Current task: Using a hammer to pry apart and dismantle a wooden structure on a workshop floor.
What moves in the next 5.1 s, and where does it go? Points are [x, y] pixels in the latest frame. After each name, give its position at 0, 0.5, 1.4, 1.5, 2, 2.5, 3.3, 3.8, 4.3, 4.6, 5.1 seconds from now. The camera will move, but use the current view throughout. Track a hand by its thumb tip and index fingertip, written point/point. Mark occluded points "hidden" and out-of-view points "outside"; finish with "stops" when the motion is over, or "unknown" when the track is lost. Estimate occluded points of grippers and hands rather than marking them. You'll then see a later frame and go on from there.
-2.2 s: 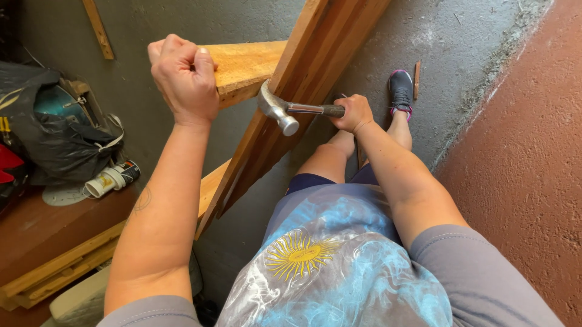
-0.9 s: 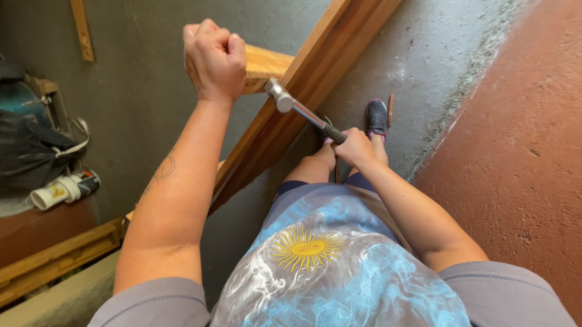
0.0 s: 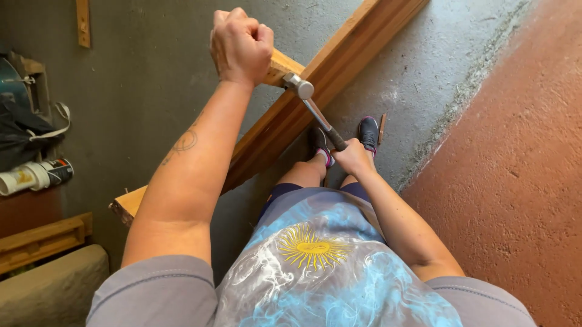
claw hammer with black grip: [317, 114] [329, 114] [331, 117] [342, 122] [362, 95] [367, 92] [343, 160] [328, 140] [335, 147] [323, 140] [317, 151]
wooden plank panel with crossbeams: [296, 100] [289, 98] [286, 94] [285, 92] [261, 101] [261, 97] [277, 100] [284, 99] [288, 100] [286, 103] [287, 107]
left hand: [259, 27]/[255, 48] [265, 31]/[260, 51] [265, 28]/[262, 45] [270, 35]/[267, 50] [274, 28]/[275, 38] [277, 24]/[281, 38] [280, 35]/[279, 38] [276, 31]/[274, 42] [276, 33]/[276, 45] [271, 31]/[269, 44] [264, 28]/[261, 47]
right hand: [335, 153]/[341, 159] [338, 143]/[352, 143] [338, 145]/[351, 146] [340, 141]/[352, 145] [336, 158]/[352, 164] [346, 156]/[364, 158] [327, 197]/[335, 202] [306, 182]/[320, 181] [310, 187]/[323, 188] [305, 184]/[317, 186] [295, 197]/[295, 189]

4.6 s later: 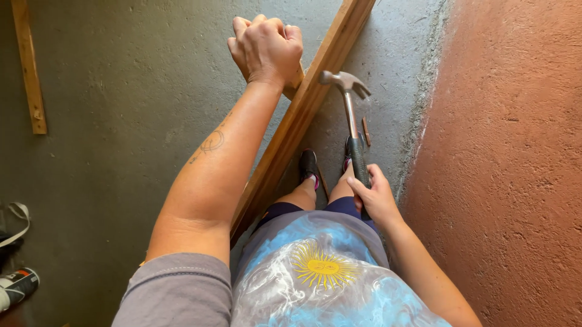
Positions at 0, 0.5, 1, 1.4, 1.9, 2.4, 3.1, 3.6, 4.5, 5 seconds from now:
claw hammer with black grip: [352, 130] [351, 140] [333, 127] [322, 142] [360, 142] [276, 150] [169, 151] [174, 137] [195, 133] [203, 144]
wooden plank panel with crossbeams: [305, 104] [307, 108] [318, 111] [316, 112] [317, 112] [325, 108] [273, 124] [262, 121] [257, 126] [259, 125]
left hand: [287, 30]/[284, 46] [279, 29]/[278, 49] [270, 30]/[268, 50] [268, 30]/[266, 51] [277, 28]/[271, 49] [321, 182]/[312, 169] [197, 176]/[190, 174] [203, 160]/[197, 156] [209, 154]/[205, 150] [215, 164]/[211, 162]
right hand: [347, 179]/[358, 178] [344, 192]/[339, 187] [314, 171]/[322, 178] [306, 195]/[317, 199] [337, 186]/[347, 192] [312, 207]/[318, 203] [236, 71]/[249, 64] [235, 55]/[248, 61] [237, 73]/[246, 77] [238, 67]/[241, 73]

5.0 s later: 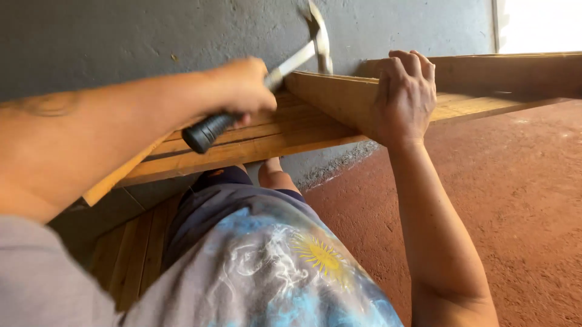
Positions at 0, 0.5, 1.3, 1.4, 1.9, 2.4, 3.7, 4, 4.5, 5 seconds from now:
claw hammer with black grip: [277, 74] [294, 79] [301, 145] [289, 131] [290, 127] [299, 138] [298, 147] [374, 180] [435, 95] [388, 67]
wooden plank panel with crossbeams: [327, 114] [337, 116] [343, 119] [342, 118] [346, 111] [351, 117] [368, 148] [377, 148] [414, 134] [429, 113]
left hand: [270, 107]/[262, 96] [274, 115]/[268, 105] [287, 171]/[274, 148] [273, 152]/[271, 150] [279, 163]/[270, 151] [291, 170]/[279, 159] [294, 199]/[289, 179] [355, 223]/[348, 223] [415, 142]/[415, 126] [388, 113]/[372, 103]
right hand: [390, 73]/[378, 73] [391, 69]/[380, 72] [402, 74]/[391, 58] [399, 75]/[386, 64] [401, 66]/[389, 47] [402, 66]/[396, 49] [381, 130]/[411, 95] [430, 138]/[438, 122] outside outside

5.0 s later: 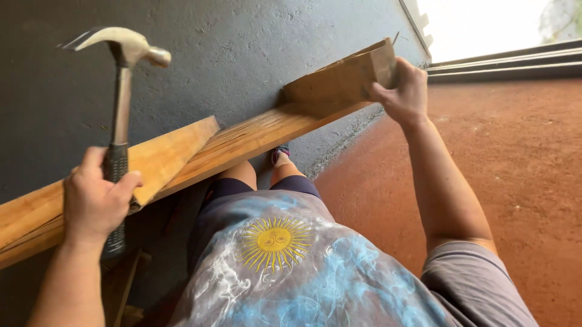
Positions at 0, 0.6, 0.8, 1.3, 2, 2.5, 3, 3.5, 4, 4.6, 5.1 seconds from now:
claw hammer with black grip: [119, 132] [75, 132] [78, 128] [83, 144] [95, 149] [108, 155] [109, 170] [110, 112] [208, 84] outside outside
wooden plank panel with crossbeams: [186, 163] [137, 154] [141, 146] [181, 148] [197, 170] [207, 176] [207, 181] [172, 158] [152, 144] [178, 97] [176, 90]
left hand: [134, 173]/[116, 167] [92, 173]/[71, 167] [95, 166]/[75, 168] [117, 176]/[101, 176] [127, 179]/[109, 181] [138, 189]/[125, 192] [146, 196]/[132, 198] [131, 148]/[119, 148] [209, 122]/[202, 116] outside outside/[207, 6]
right hand: [369, 82]/[384, 81] [317, 21]/[344, 14] [325, 32]/[349, 24] [370, 71]/[374, 62] [371, 76]/[384, 72] [377, 89]/[379, 80] [387, 57]/[394, 26] [342, 5]/outside outside outside outside

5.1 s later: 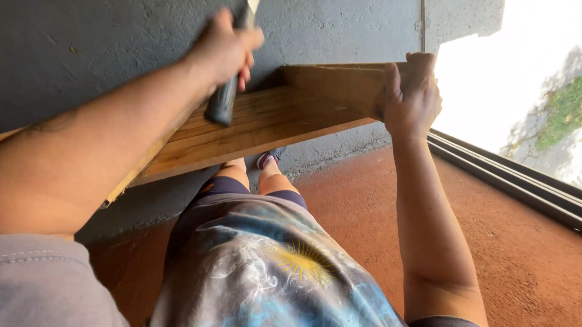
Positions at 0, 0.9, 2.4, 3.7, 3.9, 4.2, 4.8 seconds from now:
claw hammer with black grip: [246, 14] [270, 105] [278, 121] [241, 111] [253, 171] [298, 206] [411, 200]
wooden plank panel with crossbeams: [191, 136] [189, 149] [183, 138] [155, 154] [177, 172] [177, 172] [294, 114]
left hand: [262, 43]/[253, 44] [270, 121]/[262, 118] [276, 135]/[269, 136] [255, 148]/[238, 147] [274, 193]/[261, 200] [323, 215]/[316, 219] [439, 199]/[428, 198]
right hand: [393, 65]/[411, 62] [388, 60]/[408, 64] [392, 62]/[416, 53] [369, 80]/[388, 52] [360, 109]/[374, 62] [387, 120]/[387, 80] [453, 128]/[435, 101]

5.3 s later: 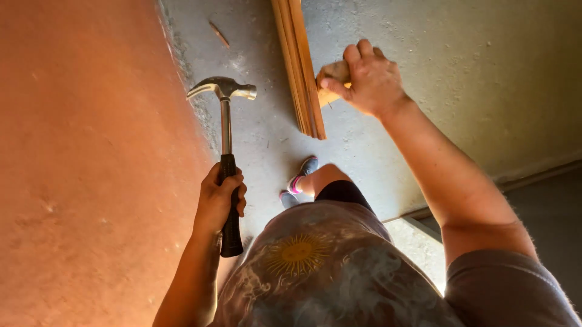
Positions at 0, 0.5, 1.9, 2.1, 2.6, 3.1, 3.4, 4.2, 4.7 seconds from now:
claw hammer with black grip: [226, 150] [273, 232] [353, 189] [357, 182] [374, 173] [381, 165] [391, 154] [415, 112] [458, 135]
wooden plank panel with crossbeams: [293, 36] [306, 39] [293, 44] [285, 55] [284, 57] [299, 14] [310, 18] [310, 36] [309, 50]
left hand: [241, 174]/[240, 176] [296, 253]/[289, 244] [376, 205]/[356, 203] [388, 197]/[363, 193] [399, 196]/[376, 183] [401, 192]/[384, 177] [408, 182]/[396, 176] [435, 142]/[419, 137] [451, 163]/[438, 145]
right hand: [322, 78]/[351, 63] [327, 65]/[349, 34] [292, 44]/[308, 17] [281, 49]/[283, 14] [281, 59]/[287, 25] [321, 44]/[345, 17] [337, 38]/[358, 4] [326, 46]/[354, 20] [325, 47]/[347, 20]

